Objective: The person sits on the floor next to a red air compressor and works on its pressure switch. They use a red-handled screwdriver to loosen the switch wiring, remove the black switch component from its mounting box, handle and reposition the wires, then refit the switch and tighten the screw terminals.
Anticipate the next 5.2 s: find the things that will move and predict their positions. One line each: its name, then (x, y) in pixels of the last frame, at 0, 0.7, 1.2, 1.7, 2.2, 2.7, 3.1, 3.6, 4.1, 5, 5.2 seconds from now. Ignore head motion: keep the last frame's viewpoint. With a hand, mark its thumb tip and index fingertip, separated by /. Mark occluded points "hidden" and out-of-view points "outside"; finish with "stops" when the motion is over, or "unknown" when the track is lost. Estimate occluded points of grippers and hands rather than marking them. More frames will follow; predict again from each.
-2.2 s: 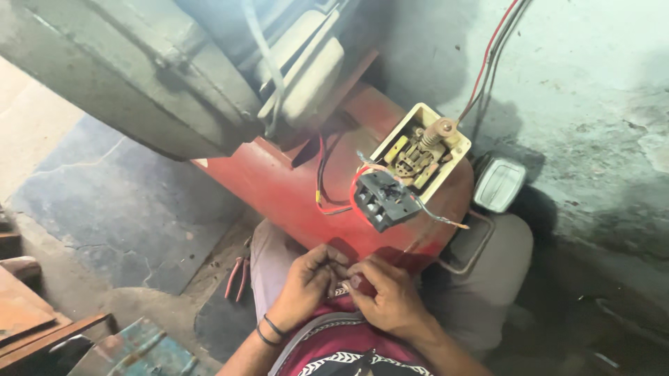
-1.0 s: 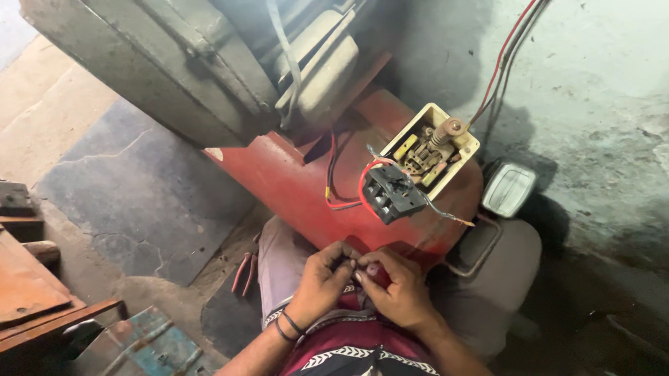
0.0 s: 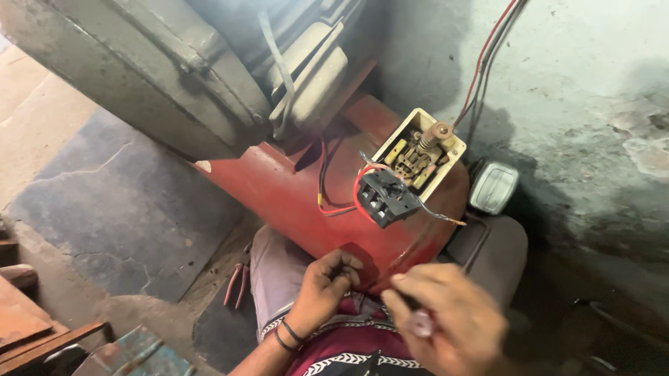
red-handled screwdriver: (420, 322) (474, 209) (489, 177) (488, 162) (479, 162) (413, 311) (401, 301) (410, 298) (554, 262) (533, 188) (505, 191)
black switch block with wires: (387, 198) (428, 169) (422, 160) (424, 153) (421, 155) (419, 161) (419, 161) (419, 161) (419, 161) (425, 153) (429, 153)
small metal screw: hidden hidden hidden hidden hidden hidden hidden hidden (492, 228) (467, 168) (453, 167)
left hand: (345, 281)/(359, 269) (342, 275)/(348, 270) (349, 262)/(351, 255) (357, 244)/(357, 232) (356, 256)/(367, 244) (365, 284)/(389, 245) (372, 288)/(393, 237) (401, 273)/(404, 243) (414, 190)/(472, 117) (403, 174)/(425, 127) (405, 174)/(434, 125)
right hand: (385, 289)/(404, 277) (432, 194)/(461, 163) (448, 166)/(460, 156) (452, 152)/(463, 161) (449, 160)/(462, 157) (394, 294)/(391, 274) (387, 297)/(380, 272) (406, 295)/(406, 284) (506, 230)/(517, 227) (479, 178)/(485, 167) (468, 176)/(467, 165)

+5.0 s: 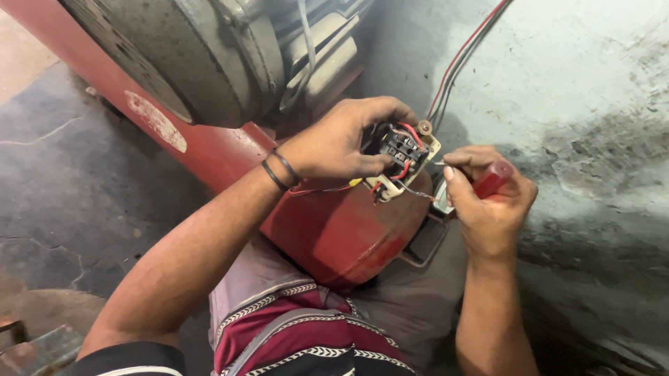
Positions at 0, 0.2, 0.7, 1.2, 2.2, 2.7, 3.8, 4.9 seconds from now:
red-handled screwdriver: (490, 182) (469, 183) (458, 180) (460, 184) (498, 186) (525, 154) (518, 139) (518, 136)
small metal screw: (439, 163) (428, 161) (424, 162) hidden hidden hidden hidden hidden
right hand: (448, 172)/(454, 163) (439, 169)/(441, 159) (436, 167)/(435, 156) (440, 169)/(437, 158) (503, 190)/(528, 166) (525, 165)/(573, 139) (506, 137)/(579, 116) (496, 147)/(568, 105)

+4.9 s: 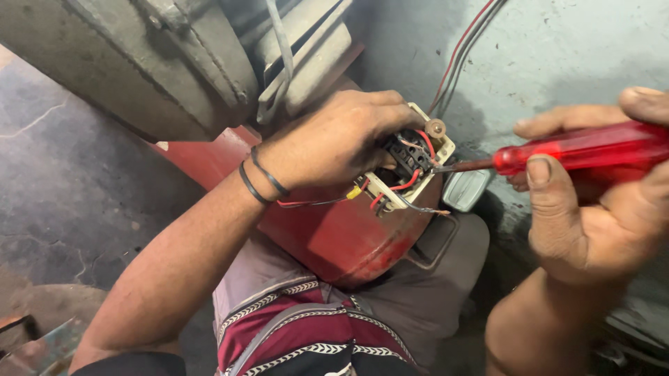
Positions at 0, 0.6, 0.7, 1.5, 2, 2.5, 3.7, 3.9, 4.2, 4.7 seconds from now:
red-handled screwdriver: (559, 153) (555, 179) (555, 176) (555, 162) (549, 158) (548, 172) (551, 158) (547, 166) (543, 142) (537, 136)
left hand: (391, 168)/(425, 126) (394, 169)/(428, 119) (399, 170)/(435, 125) (400, 160)/(425, 127) (396, 151)/(436, 120) (396, 167)/(426, 120) (396, 163)/(432, 113) (393, 164)/(435, 118) (403, 165)/(427, 117) (406, 168)/(426, 121)
right hand: (527, 162)/(634, 117) (521, 184)/(623, 155) (521, 179)/(624, 149) (534, 162)/(617, 132) (520, 180)/(583, 150) (514, 183)/(559, 158) (509, 144)/(577, 119) (514, 170)/(543, 134) (531, 153)/(541, 150) (521, 132)/(573, 95)

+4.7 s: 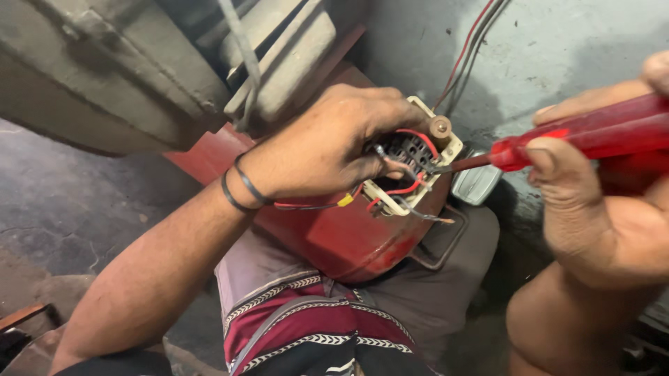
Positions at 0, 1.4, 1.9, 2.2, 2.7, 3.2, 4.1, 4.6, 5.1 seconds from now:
red-handled screwdriver: (556, 141) (507, 138) (523, 146) (537, 153) (575, 172) (568, 168) (576, 149) (563, 186) (575, 164)
black switch block with wires: (408, 156) (405, 153) (403, 138) (408, 142) (409, 161) stops
left hand: (404, 175)/(426, 123) (394, 164)/(433, 124) (394, 158)/(426, 115) (395, 158)/(429, 116) (394, 175)/(436, 136) (399, 175)/(430, 138) (400, 177)/(432, 139) (396, 178)/(428, 136) (395, 178)/(428, 139)
right hand: (537, 137)/(603, 92) (504, 129)/(516, 113) unknown

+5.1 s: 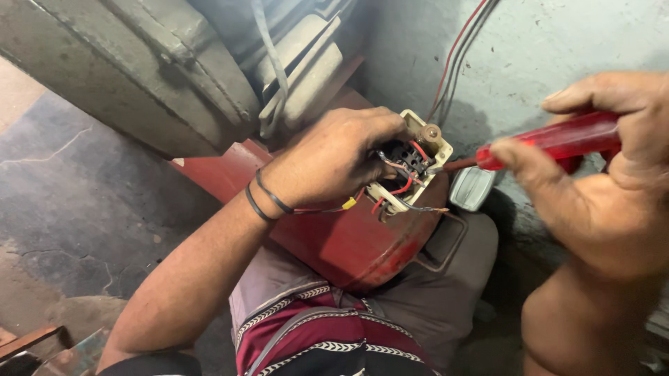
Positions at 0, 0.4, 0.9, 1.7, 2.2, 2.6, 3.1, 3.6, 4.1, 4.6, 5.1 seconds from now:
red-handled screwdriver: (536, 145) (537, 156) (537, 144) (533, 165) (525, 143) (534, 158) (538, 148) (516, 163) (492, 259) (480, 268) (421, 229)
left hand: (392, 173)/(418, 137) (392, 173)/(414, 135) (362, 180)/(363, 134) (323, 265)/(329, 256) (331, 267)/(332, 259) (334, 266)/(336, 262) (337, 270)/(344, 261) (337, 268)/(343, 256) (338, 269)/(344, 258) (329, 243)/(338, 234) (364, 143)/(369, 133)
right hand: (508, 152)/(570, 111) (515, 154)/(571, 100) (509, 146)/(576, 99) (513, 161)/(548, 104) (523, 147)/(563, 117) (520, 149)/(554, 118) (527, 157)/(580, 120) (495, 176)/(533, 156) (491, 243)/(550, 216) (449, 267)/(549, 228) (420, 217)/(450, 179)

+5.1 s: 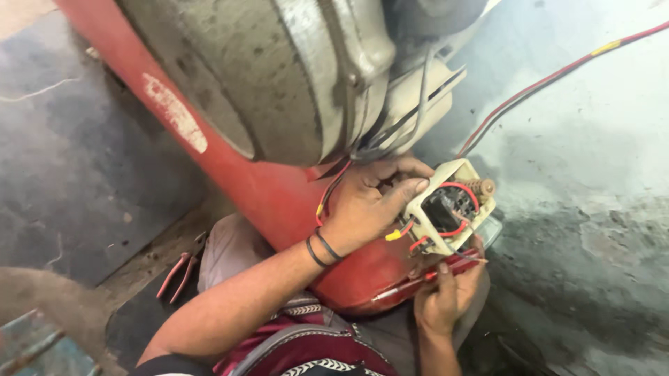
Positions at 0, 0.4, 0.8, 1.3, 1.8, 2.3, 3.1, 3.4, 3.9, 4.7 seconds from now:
red-handled screwdriver: (439, 272) (430, 270) (436, 269) (439, 270) (443, 267) (444, 266) (440, 268) (436, 268) (442, 266) (492, 271)
left hand: (422, 185)/(428, 177) (442, 191)/(449, 183) (443, 195)/(451, 186) (439, 198)/(460, 183) (446, 195)/(455, 182) (438, 199)/(459, 184) (439, 195)/(460, 176) (432, 201)/(457, 179) (439, 211)/(459, 185) (420, 204)/(453, 179)
right hand: (443, 261)/(473, 231) (441, 256)/(466, 231) (440, 262)/(458, 237) (439, 263)/(456, 238) (443, 265)/(456, 239) (444, 266)/(453, 239) (442, 267)/(454, 241) (441, 265)/(453, 239) (442, 262)/(452, 237) (500, 258)/(549, 244)

